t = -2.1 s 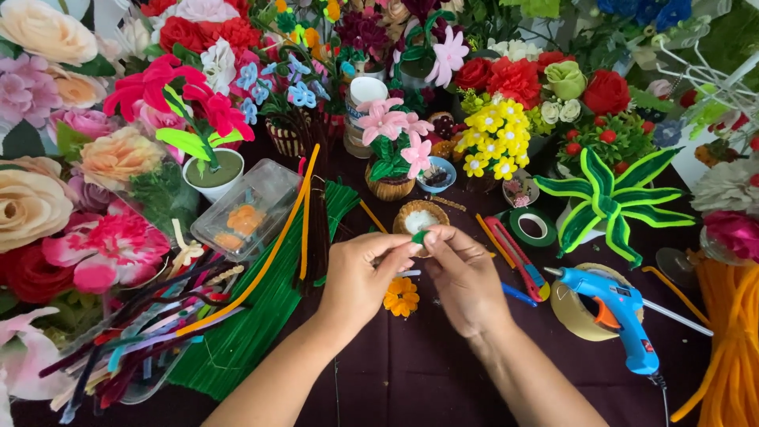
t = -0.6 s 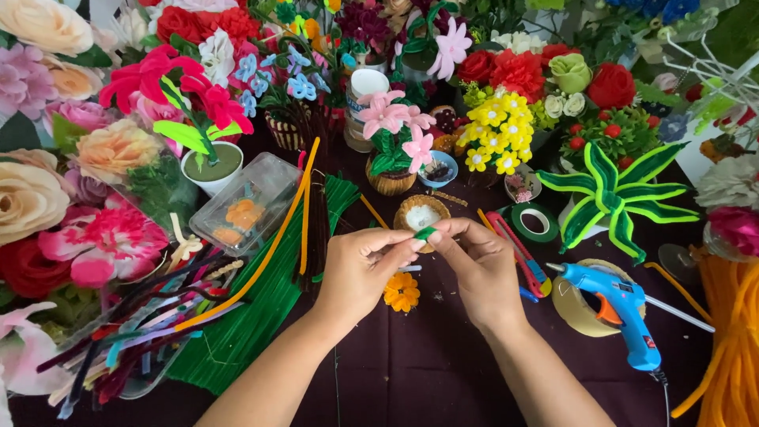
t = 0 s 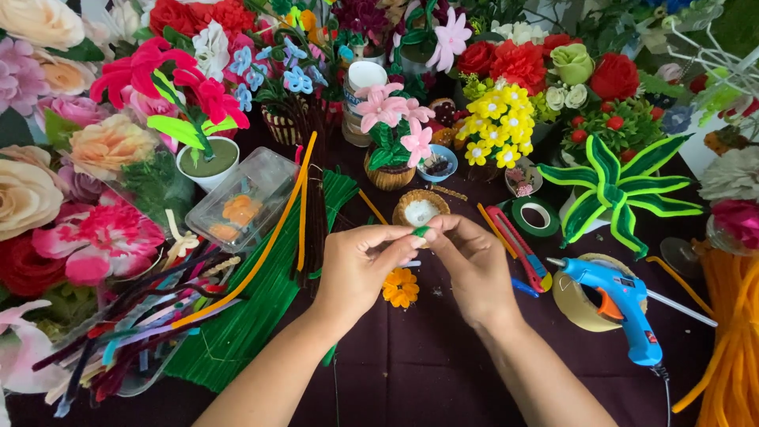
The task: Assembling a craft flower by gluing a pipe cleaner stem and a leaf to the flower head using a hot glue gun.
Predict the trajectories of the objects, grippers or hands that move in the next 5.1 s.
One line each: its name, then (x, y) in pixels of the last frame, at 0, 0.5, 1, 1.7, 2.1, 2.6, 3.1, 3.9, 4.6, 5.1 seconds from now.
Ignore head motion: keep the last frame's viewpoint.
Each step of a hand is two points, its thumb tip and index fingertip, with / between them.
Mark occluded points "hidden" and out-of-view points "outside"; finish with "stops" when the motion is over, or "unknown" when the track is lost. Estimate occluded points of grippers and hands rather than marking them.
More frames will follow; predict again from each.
green pipe cleaner with coiled end: (421, 231) (419, 233) (419, 232) (415, 233) (421, 231) (425, 230) (424, 233) (419, 232) (397, 284) (394, 284)
left hand: (418, 242)/(423, 229) (410, 237)/(416, 223) (413, 238)/(418, 227) (410, 238)/(415, 226) (409, 235)/(414, 224) (416, 242)/(423, 232) (412, 235)/(419, 227) (412, 230)/(419, 225) (384, 287)/(392, 282) (381, 285)/(391, 278)
right hand: (421, 231)/(417, 231) (421, 239)/(421, 231) (419, 234)/(421, 227) (432, 229)/(429, 215) (433, 233)/(429, 229) (430, 229)/(426, 227) (425, 240)/(426, 232) (422, 231)/(421, 221) (406, 284)/(400, 282) (403, 282)/(400, 281)

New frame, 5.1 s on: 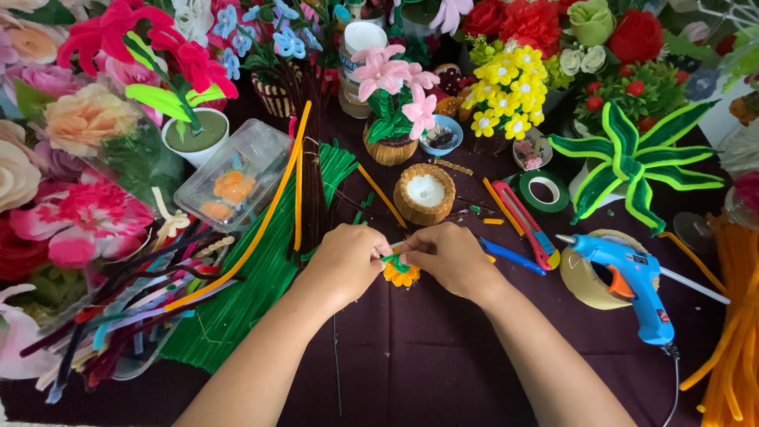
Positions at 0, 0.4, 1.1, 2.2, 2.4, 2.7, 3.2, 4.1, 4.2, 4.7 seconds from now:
green pipe cleaner with coiled end: (395, 262) (394, 263) (399, 260) (413, 216) (414, 211) (379, 216) (368, 237) hidden hidden hidden
orange pipe cleaner flower head: (401, 273) (401, 273) (401, 273) (401, 273) (401, 273) (401, 273) (395, 274) (401, 204) stops
left hand: (382, 263)/(392, 256) (381, 264)/(392, 257) (381, 257)/(390, 252) (403, 222)/(409, 211) (404, 216)/(412, 208) (371, 207)/(381, 203) (377, 195)/(382, 188) (415, 225)/(411, 170) stops
right hand: (404, 260)/(402, 259) (403, 263)/(402, 261) (409, 256)/(404, 249) (407, 225)/(409, 207) (409, 221)/(415, 205) (415, 270)/(420, 251) (410, 274)/(411, 255) (660, 297)/(671, 315) (649, 293)/(653, 303) (654, 294)/(637, 289)

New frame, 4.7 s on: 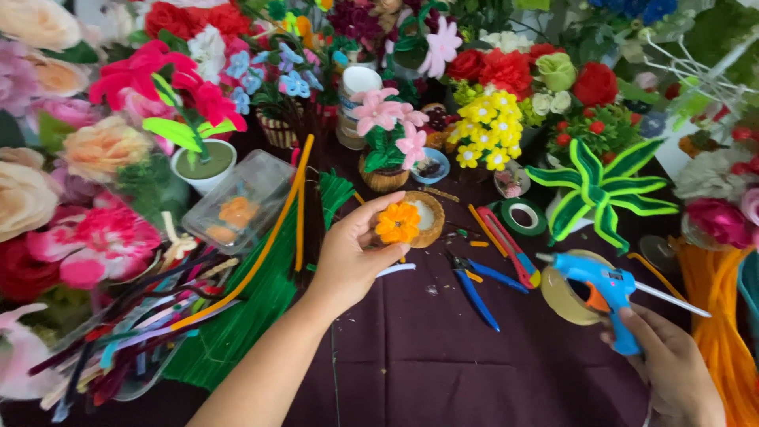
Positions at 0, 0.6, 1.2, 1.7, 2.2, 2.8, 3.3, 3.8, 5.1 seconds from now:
orange pipe cleaner flower head: (397, 223) (400, 224) (391, 220) (395, 224) (394, 224) (395, 224) (395, 223) (394, 224) (375, 212)
blue hot glue gun: (606, 289) (567, 296) (454, 267) (454, 267) (456, 265) (451, 269) (454, 271) (455, 270) (460, 222)
left hand: (410, 247)/(404, 196) (408, 247)/(402, 200) (406, 246)/(397, 195) (404, 248)/(403, 198) (407, 248)/(402, 197) (401, 250)/(403, 198) (404, 250)/(403, 198) (404, 249)/(401, 197) (389, 233)/(382, 186)
right hand: (625, 310)/(610, 306) (563, 323)/(566, 276) (458, 296)/(474, 256) (455, 293)/(468, 254) (458, 292)/(467, 258) (454, 298)/(464, 262) (458, 300)/(468, 262) (458, 300)/(471, 266) (467, 238)/(452, 245)

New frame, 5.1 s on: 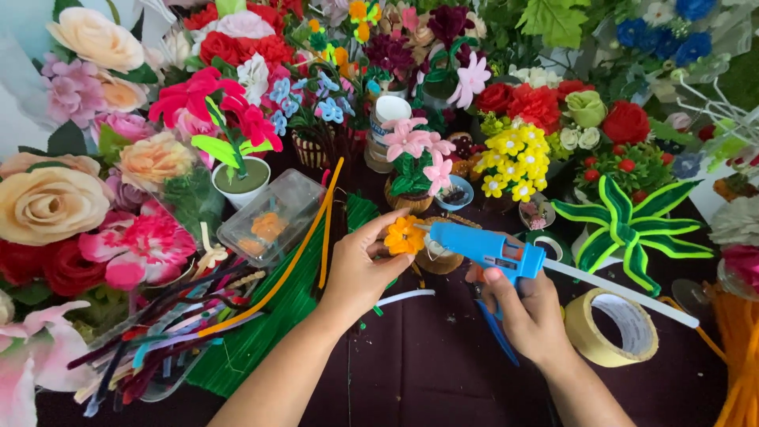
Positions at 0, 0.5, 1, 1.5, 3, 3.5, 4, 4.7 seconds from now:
blue hot glue gun: (489, 253) (478, 257) (480, 258) (481, 259) (468, 266) (468, 270) (474, 269) (479, 271)
right hand: (492, 268)/(476, 273) (480, 276)/(466, 275) (484, 280)/(474, 275) (484, 282)/(477, 290) (467, 289)/(466, 270) (470, 297)/(475, 280) (472, 294)/(472, 273) (479, 292)/(476, 269)

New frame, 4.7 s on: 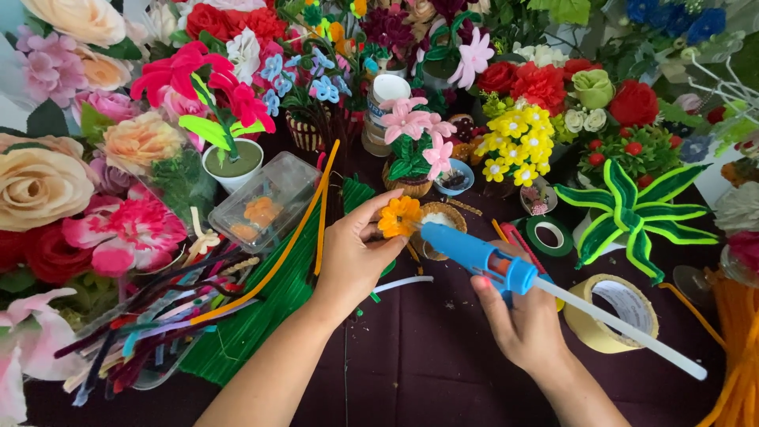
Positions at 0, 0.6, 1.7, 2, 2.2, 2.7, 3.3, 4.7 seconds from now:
left hand: (405, 238)/(402, 189) (406, 239)/(401, 188) (406, 242)/(406, 195) (409, 243)/(409, 195) (408, 243)/(408, 196) (408, 241)/(404, 193) (407, 241)/(405, 193) (415, 248)/(413, 201)

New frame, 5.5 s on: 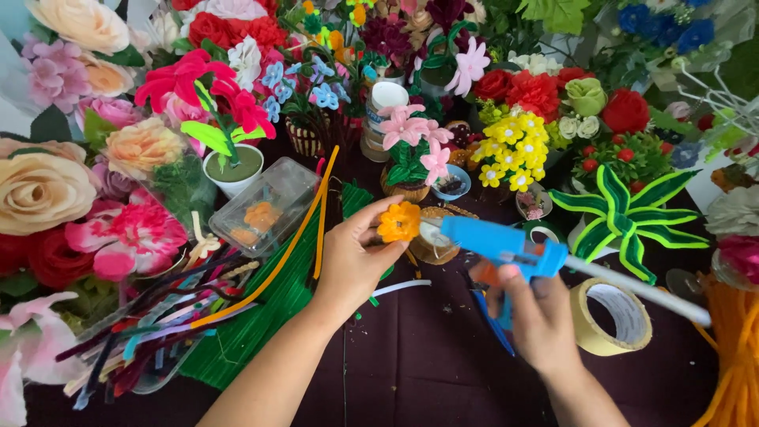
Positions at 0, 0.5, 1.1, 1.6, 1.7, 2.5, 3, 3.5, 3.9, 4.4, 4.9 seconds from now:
green pipe cleaner with coiled end: (385, 274) (385, 274) (385, 274) (385, 274) (385, 274) (385, 274) (385, 274) (385, 274) (364, 323) (453, 347) (478, 381)
orange pipe cleaner flower head: (398, 222) (387, 215) (387, 216) (387, 217) (386, 217) (386, 216) (378, 206) (359, 195) (342, 187) (387, 254) (407, 301)
blue hot glue gun: (508, 250) (668, 334) (573, 339) (543, 295) (539, 295) (541, 305) (554, 309) stops
left hand: (409, 244)/(401, 196) (401, 237)/(388, 189) (401, 238)/(388, 190) (398, 238)/(387, 192) (398, 238)/(386, 191) (399, 237)/(386, 190) (393, 227)/(377, 181) (378, 217)/(355, 168) (360, 210)/(334, 161) (396, 281)/(388, 229) (415, 339)/(416, 285)
right hand: (506, 266)/(488, 265) (668, 362)/(662, 395) (575, 369)/(582, 341) (545, 323)/(551, 300) (543, 321)/(545, 296) (544, 333)/(549, 303) (551, 398)/(547, 385) (385, 266)/(394, 256) (383, 265)/(383, 250) (476, 251)/(478, 224) (462, 299)/(456, 277)

